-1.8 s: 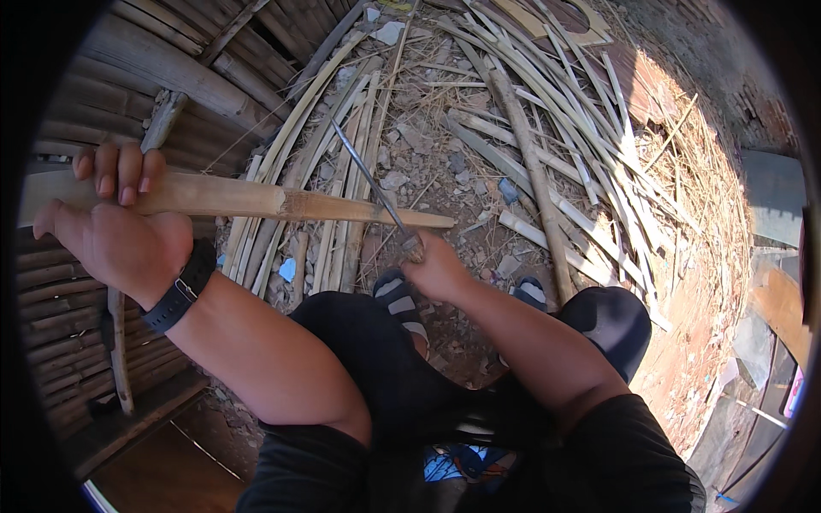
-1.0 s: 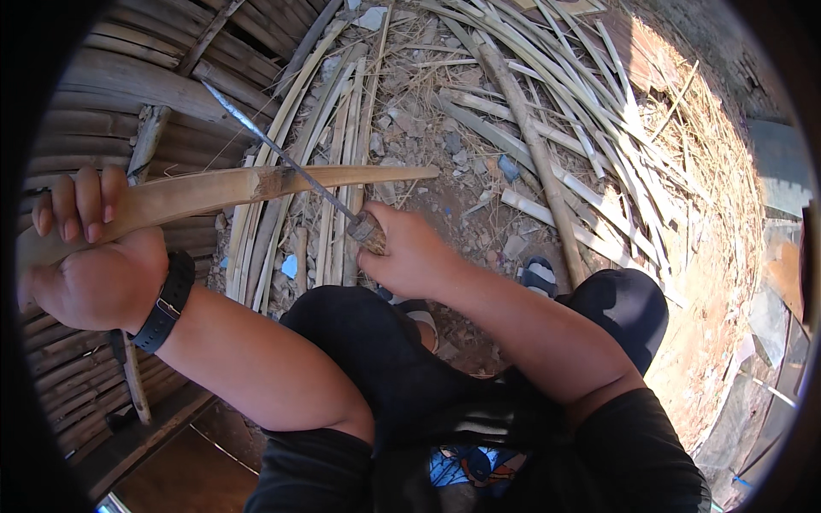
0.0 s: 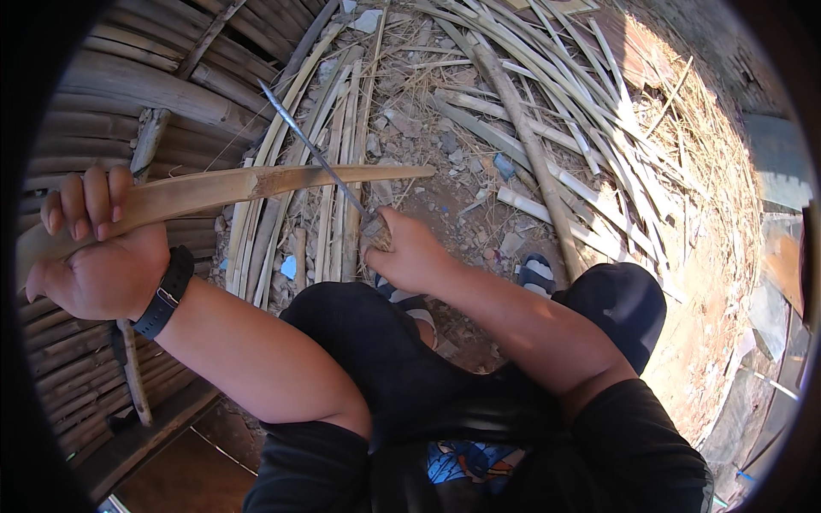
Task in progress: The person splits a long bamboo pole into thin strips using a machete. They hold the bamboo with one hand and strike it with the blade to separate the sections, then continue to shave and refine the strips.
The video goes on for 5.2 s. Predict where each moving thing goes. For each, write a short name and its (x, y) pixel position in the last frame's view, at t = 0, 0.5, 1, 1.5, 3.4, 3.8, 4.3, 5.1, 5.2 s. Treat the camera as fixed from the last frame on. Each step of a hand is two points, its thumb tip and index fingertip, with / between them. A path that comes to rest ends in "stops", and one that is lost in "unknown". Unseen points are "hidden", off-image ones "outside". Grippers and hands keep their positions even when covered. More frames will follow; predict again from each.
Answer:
long split bamboo strip: (239, 185) (239, 182) (241, 180) (243, 176) (237, 182) (238, 182) (228, 217) stops
machete with wooden handle: (333, 174) (349, 171) (325, 174) (327, 174) (359, 196) (356, 184) (354, 199) (381, 195) (377, 195)
right hand: (371, 251)/(380, 224) (380, 250)/(390, 224) (373, 249)/(380, 219) (374, 249)/(378, 218) (399, 257)/(407, 231) (383, 257)/(394, 234) (388, 266)/(396, 242) (399, 254)/(408, 234) (392, 255)/(400, 234)

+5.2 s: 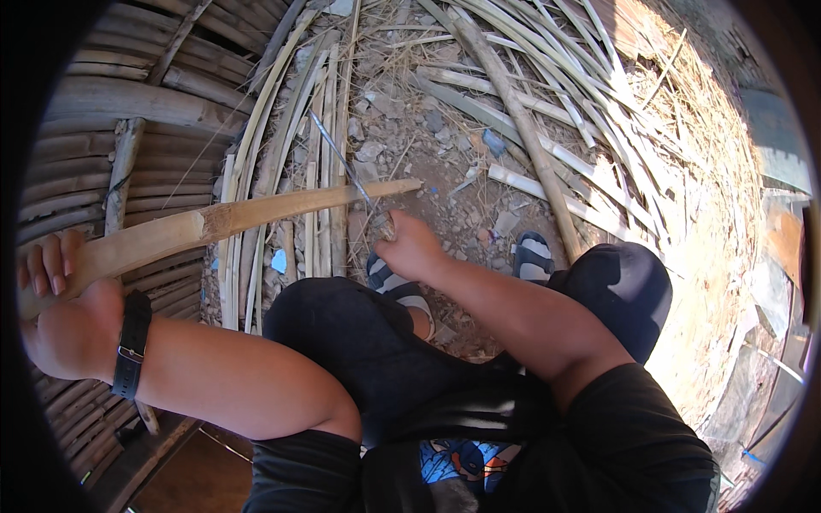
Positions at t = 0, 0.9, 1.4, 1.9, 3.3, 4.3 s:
long split bamboo strip: (200, 227) (214, 207) (221, 197) (216, 203) stops
machete with wooden handle: (358, 183) (347, 181) (301, 198) (304, 196) (321, 176) (315, 185)
right hand: (378, 245)/(386, 221) (372, 250)/(382, 225) (363, 259)/(364, 230) (366, 255)/(368, 225) (370, 248)/(376, 225) (372, 250)/(379, 224)

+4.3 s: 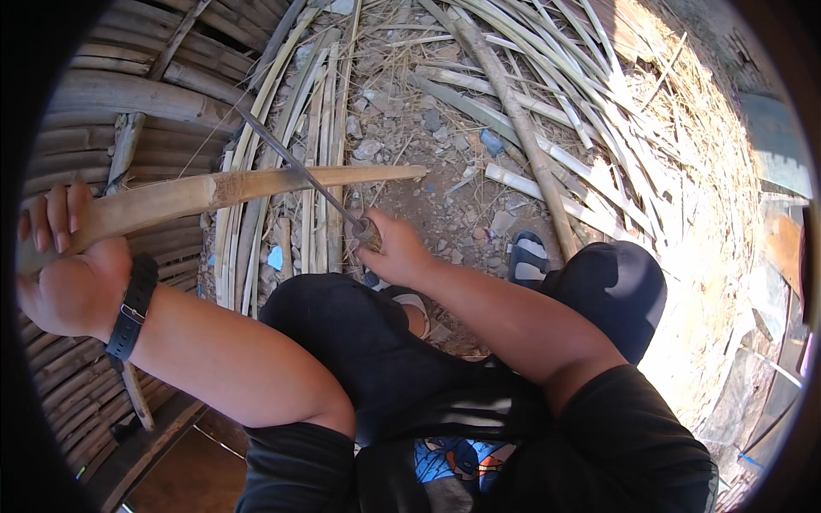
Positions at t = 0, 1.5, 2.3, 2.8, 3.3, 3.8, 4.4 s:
machete with wooden handle: (313, 181) (336, 183) (296, 174) (271, 159) (318, 149) (341, 161) (405, 171)
right hand: (369, 247)/(375, 221) (378, 242)/(386, 219) (351, 244)/(355, 209) (347, 238)/(339, 205) (362, 232)/(361, 206) (379, 229)/(385, 208) (408, 229)/(418, 209)

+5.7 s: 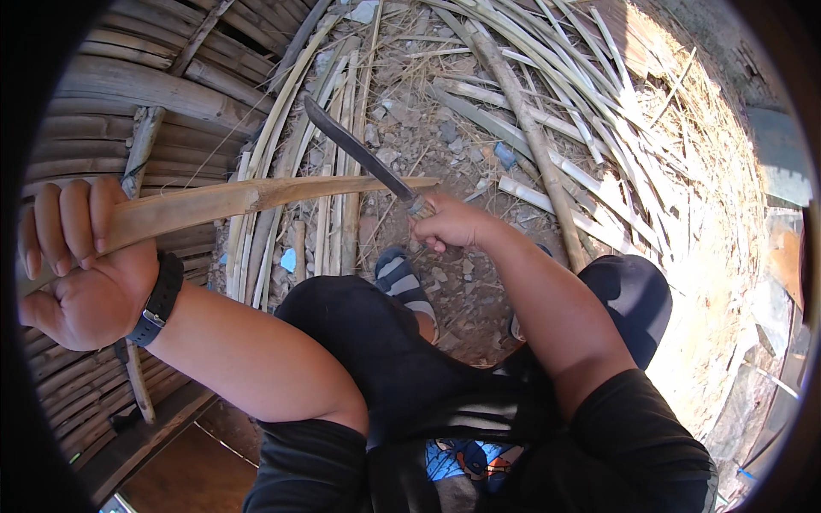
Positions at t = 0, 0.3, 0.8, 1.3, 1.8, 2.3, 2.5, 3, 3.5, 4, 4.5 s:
long split bamboo strip: (240, 198) (235, 199) (232, 202) (232, 200) (236, 193) (238, 189) (242, 188) (247, 186) (247, 185) (231, 193) (236, 173)
machete with wooden handle: (372, 165) (369, 167) (379, 170) (405, 180) (409, 179) (396, 175) (341, 162) (355, 159) (358, 156) (322, 171) (349, 166)
right hand: (419, 232)/(420, 224) (410, 234)/(408, 218) (415, 235)/(412, 218) (415, 240)/(425, 220) (409, 238)/(417, 227) (404, 238)/(410, 222) (383, 235)/(387, 207) (388, 239)/(396, 213) (386, 230)/(398, 208) (367, 243)/(376, 218) (377, 240)/(387, 216)

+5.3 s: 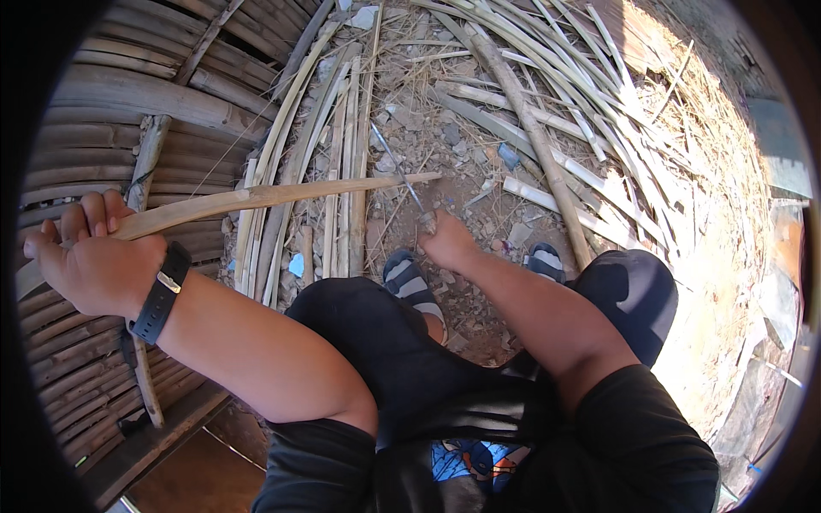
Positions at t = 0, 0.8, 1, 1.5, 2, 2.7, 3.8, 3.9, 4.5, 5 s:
machete with wooden handle: (405, 181) (335, 194) (425, 187) (402, 182) (378, 182) (343, 177) (415, 183) (413, 182) (391, 179) (388, 181)
left hand: (43, 225)/(57, 218) (54, 233)/(61, 218) (53, 238)/(63, 224) (49, 233)/(58, 208) (46, 242)/(63, 211) (37, 253)/(56, 211) (42, 279)/(57, 229) (42, 278)/(57, 228) (35, 271)/(52, 231) (41, 266)/(57, 244)
right hand: (415, 237)/(425, 219) (384, 256)/(387, 234) (417, 245)/(425, 234) (407, 245)/(412, 230) (397, 250)/(401, 229) (389, 248)/(393, 218) (426, 241)/(428, 232) (424, 242)/(425, 232) (409, 242)/(417, 226) (412, 241)/(425, 219)

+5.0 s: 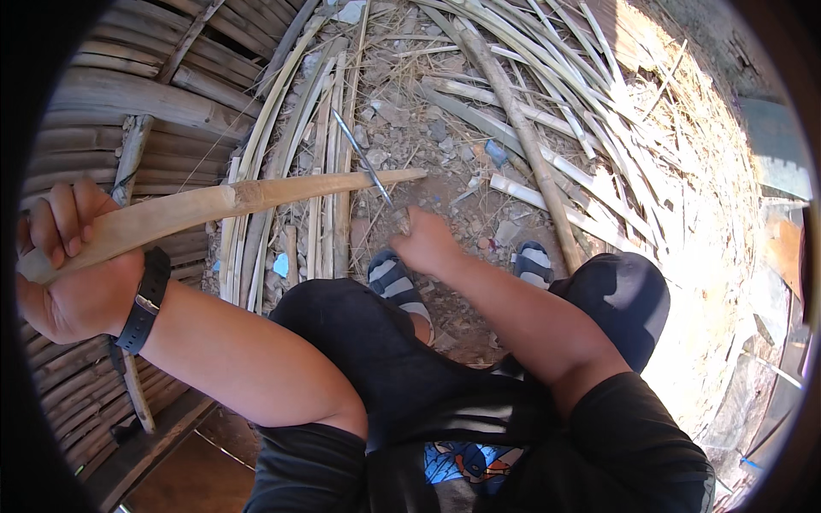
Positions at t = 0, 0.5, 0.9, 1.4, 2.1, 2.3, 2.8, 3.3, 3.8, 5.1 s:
machete with wooden handle: (375, 177) (389, 183) (412, 188) (431, 197) (379, 174) (427, 197) (407, 183) (401, 180) (417, 184) (416, 183)
right hand: (398, 239)/(412, 217) (417, 241)/(420, 228) (431, 240)/(441, 233) (432, 236)/(439, 232) (411, 231)/(415, 219) (432, 239)/(438, 232) (424, 238)/(429, 232) (424, 238)/(430, 231) (429, 239)/(431, 234) (420, 237)/(424, 225)

